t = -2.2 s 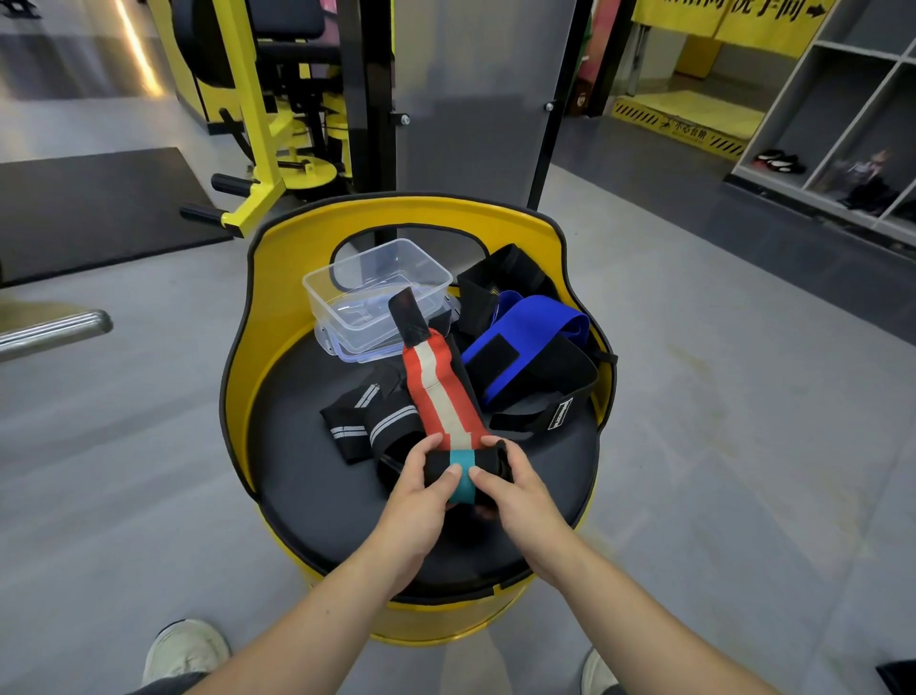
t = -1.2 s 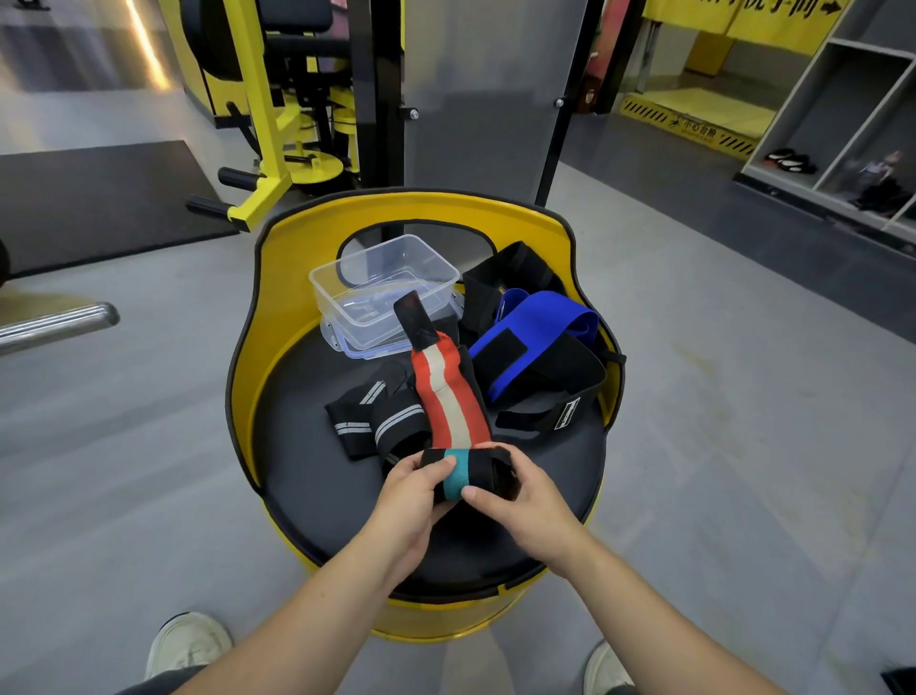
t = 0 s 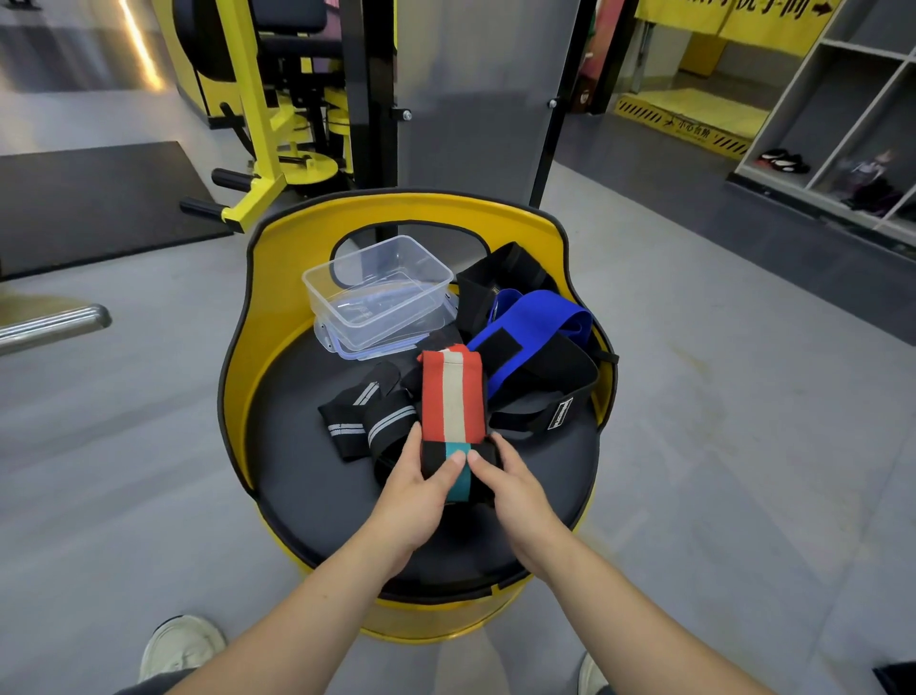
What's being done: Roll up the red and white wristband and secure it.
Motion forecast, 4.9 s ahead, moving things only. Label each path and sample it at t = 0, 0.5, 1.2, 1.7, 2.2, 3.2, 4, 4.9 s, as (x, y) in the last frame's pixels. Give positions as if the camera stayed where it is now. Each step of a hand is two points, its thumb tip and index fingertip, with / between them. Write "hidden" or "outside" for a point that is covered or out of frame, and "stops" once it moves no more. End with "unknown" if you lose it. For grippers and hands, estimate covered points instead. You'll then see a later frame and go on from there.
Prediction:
red and white wristband: (454, 426) (457, 428) (451, 430) (452, 428) (448, 436) (451, 380) (459, 371) (459, 380)
left hand: (461, 448)/(433, 411) (455, 459)/(440, 420) (446, 455)/(445, 432) (453, 446)/(446, 441) (433, 443)/(447, 446) (441, 362)/(448, 347) (470, 404)/(452, 356) (461, 397)/(453, 372)
right hand: (465, 445)/(483, 421) (467, 465)/(491, 425) (492, 449)/(496, 462) (470, 452)/(479, 418) (466, 443)/(482, 450) (451, 399)/(462, 374) (509, 335)/(499, 347) (481, 359)/(473, 342)

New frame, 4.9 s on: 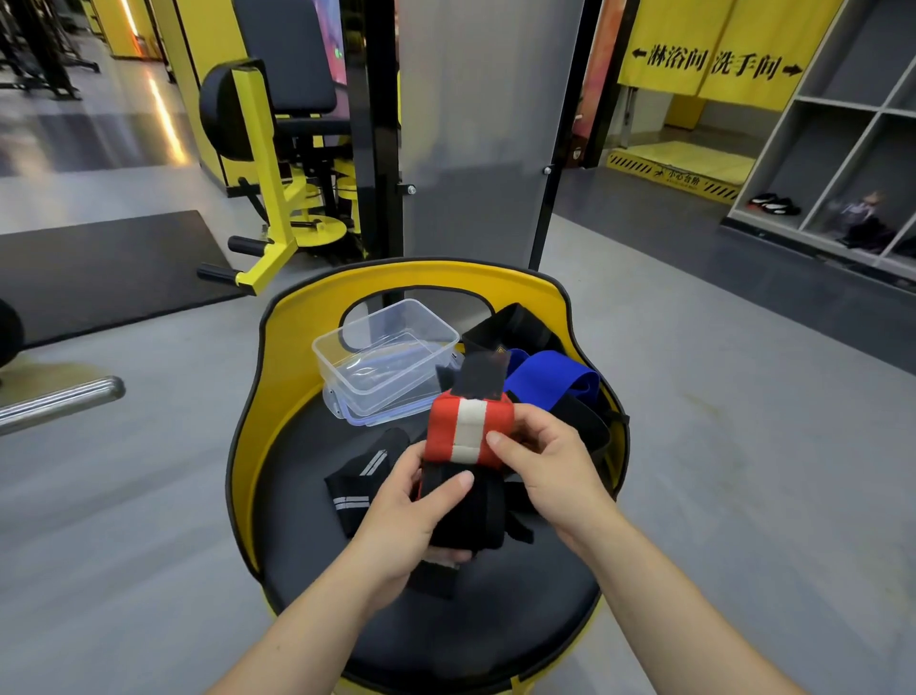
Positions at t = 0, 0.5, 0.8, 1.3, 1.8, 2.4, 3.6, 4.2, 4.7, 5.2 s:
red and white wristband: (468, 459) (445, 463) (440, 467) (424, 447) (420, 438) (443, 462) (475, 505) (432, 470) (432, 466) (446, 465)
left hand: (471, 477)/(462, 449) (434, 477)/(441, 438) (419, 472)/(427, 431) (420, 449)/(407, 419) (406, 428)/(420, 415) (440, 453)/(471, 460) (478, 521)/(463, 456) (431, 473)/(423, 444) (427, 471)/(426, 457) (466, 478)/(473, 464)
right hand: (490, 436)/(482, 419) (457, 469)/(446, 450) (471, 480)/(447, 467) (505, 446)/(480, 443) (455, 477)/(452, 473) (458, 507)/(493, 440) (503, 417)/(503, 407) (485, 486)/(454, 464) (482, 495)/(443, 469) (474, 456)/(466, 438)

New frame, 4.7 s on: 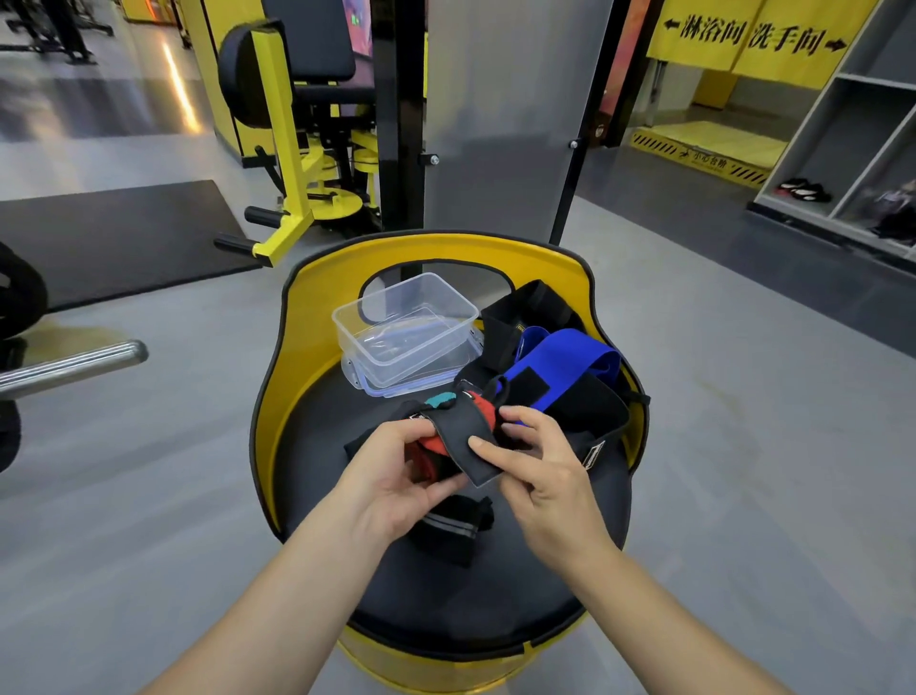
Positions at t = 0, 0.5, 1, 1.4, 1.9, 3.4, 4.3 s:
red and white wristband: (455, 434) (470, 434) (483, 443) (481, 435) (482, 436) (470, 428) (462, 414)
left hand: (451, 439)/(450, 425) (490, 447)/(496, 435) (496, 432)/(476, 425) (500, 434)/(475, 422) (494, 426)/(483, 432) (496, 423)/(476, 402) (482, 429)/(462, 400)
right hand: (504, 465)/(467, 438) (498, 427)/(492, 407) (515, 413)/(502, 416) (515, 412)/(502, 403) (522, 413)/(512, 397) (503, 417)/(489, 405) (479, 427)/(464, 418)

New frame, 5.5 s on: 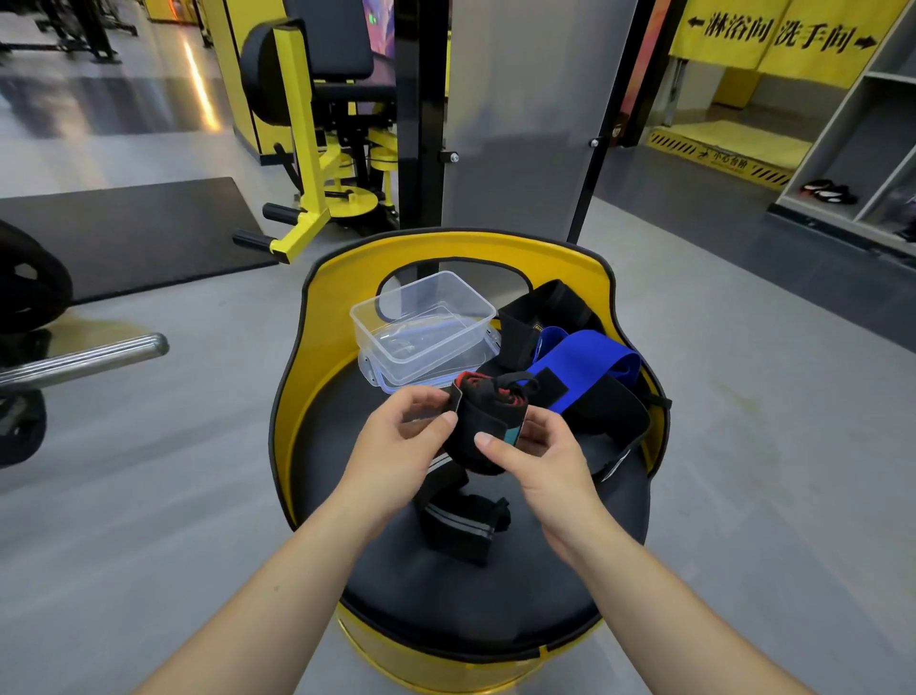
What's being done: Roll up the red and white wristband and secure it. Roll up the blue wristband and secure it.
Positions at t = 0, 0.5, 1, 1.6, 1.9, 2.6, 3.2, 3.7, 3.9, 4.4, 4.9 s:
red and white wristband: (485, 421) (469, 415) (456, 433) (424, 440) (401, 420) (321, 389) (315, 388) (315, 387) (318, 395) stops
left hand: (449, 415)/(451, 396) (482, 438)/(454, 379) (445, 459)/(454, 410) (413, 453)/(417, 411) (371, 437)/(358, 397) (311, 396)/(319, 386) (300, 400)/(320, 398) (306, 412)/(311, 406) (319, 419)/(328, 419) (409, 439)/(423, 439) (500, 424)/(506, 423)
right hand: (476, 438)/(506, 411) (484, 438)/(506, 399) (458, 460)/(459, 403) (423, 475)/(426, 420) (377, 457)/(394, 409) (305, 406)/(342, 384) (304, 416)/(339, 393) (326, 426)/(350, 393) (343, 422)/(357, 392) (525, 433)/(519, 437) (568, 453)/(567, 441)

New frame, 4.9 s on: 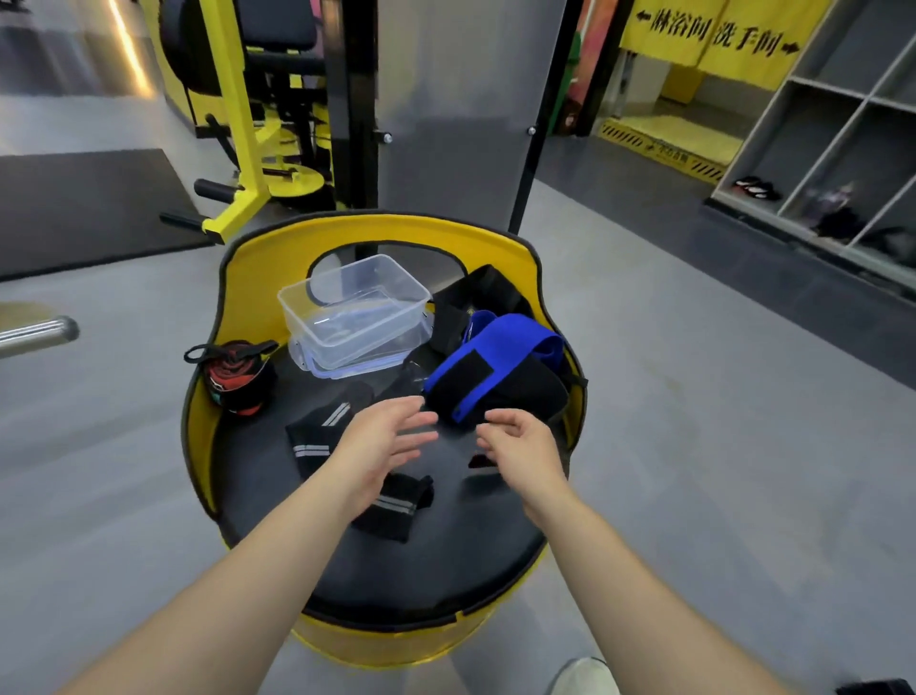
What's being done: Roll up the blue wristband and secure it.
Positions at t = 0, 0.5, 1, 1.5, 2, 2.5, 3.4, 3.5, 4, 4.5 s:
blue wristband: (491, 361) (487, 344) (466, 255) (413, 224) (331, 304) (307, 383) (358, 418) (366, 414) (362, 393) (371, 393)
blue wristband: (479, 321) (479, 321) (479, 321) (479, 321) (479, 321) (479, 321) (479, 321) (479, 321) (479, 321) (504, 349)
left hand: (416, 401)/(425, 402) (411, 357)/(421, 359) (457, 316)/(443, 272) (357, 271)/(348, 270) (301, 219)/(315, 215) outside outside outside (353, 222)/(375, 225) (369, 280)/(377, 283)
right hand: (484, 428)/(485, 417) (471, 341)/(479, 341) (496, 181)/(481, 178) (481, 119)/(464, 119) (405, 268)/(385, 208) outside outside/(323, 4) (315, 22)/(319, 76) (430, 292)/(407, 332) (443, 346)/(455, 309)

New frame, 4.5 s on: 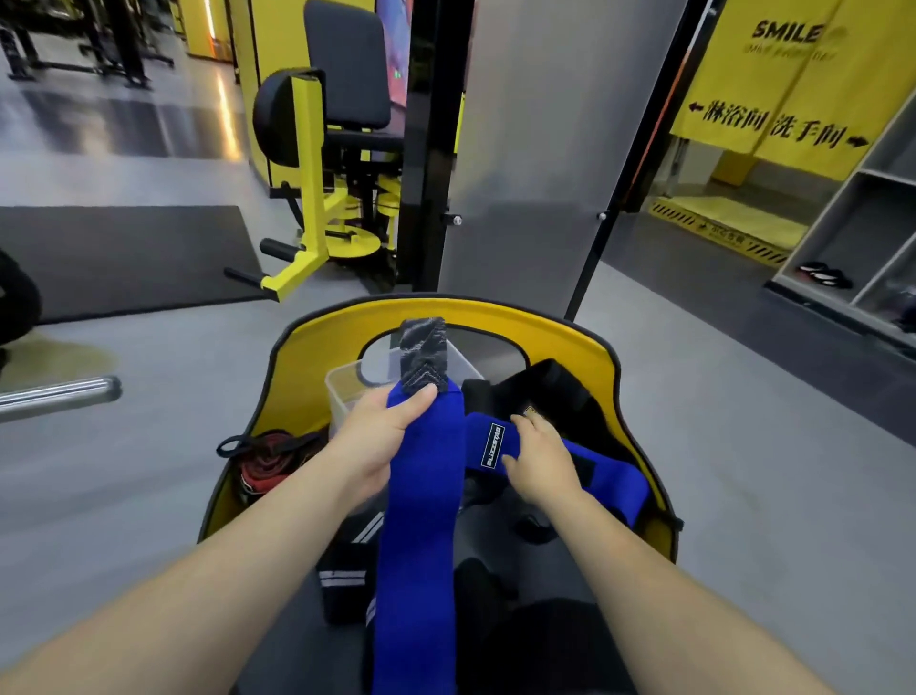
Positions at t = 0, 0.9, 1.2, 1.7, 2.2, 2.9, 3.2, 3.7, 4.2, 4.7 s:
blue wristband: (419, 523) (436, 504) (428, 608) hidden hidden hidden hidden hidden hidden hidden
blue wristband: (572, 466) (597, 370) (828, 575) hidden hidden hidden hidden hidden hidden hidden
left hand: (433, 389)/(440, 390) (460, 295)/(471, 297) (523, 79)/(555, 112) unknown
right hand: (502, 455)/(517, 411) (569, 275)/(572, 252) (788, 75)/(712, 125) unknown

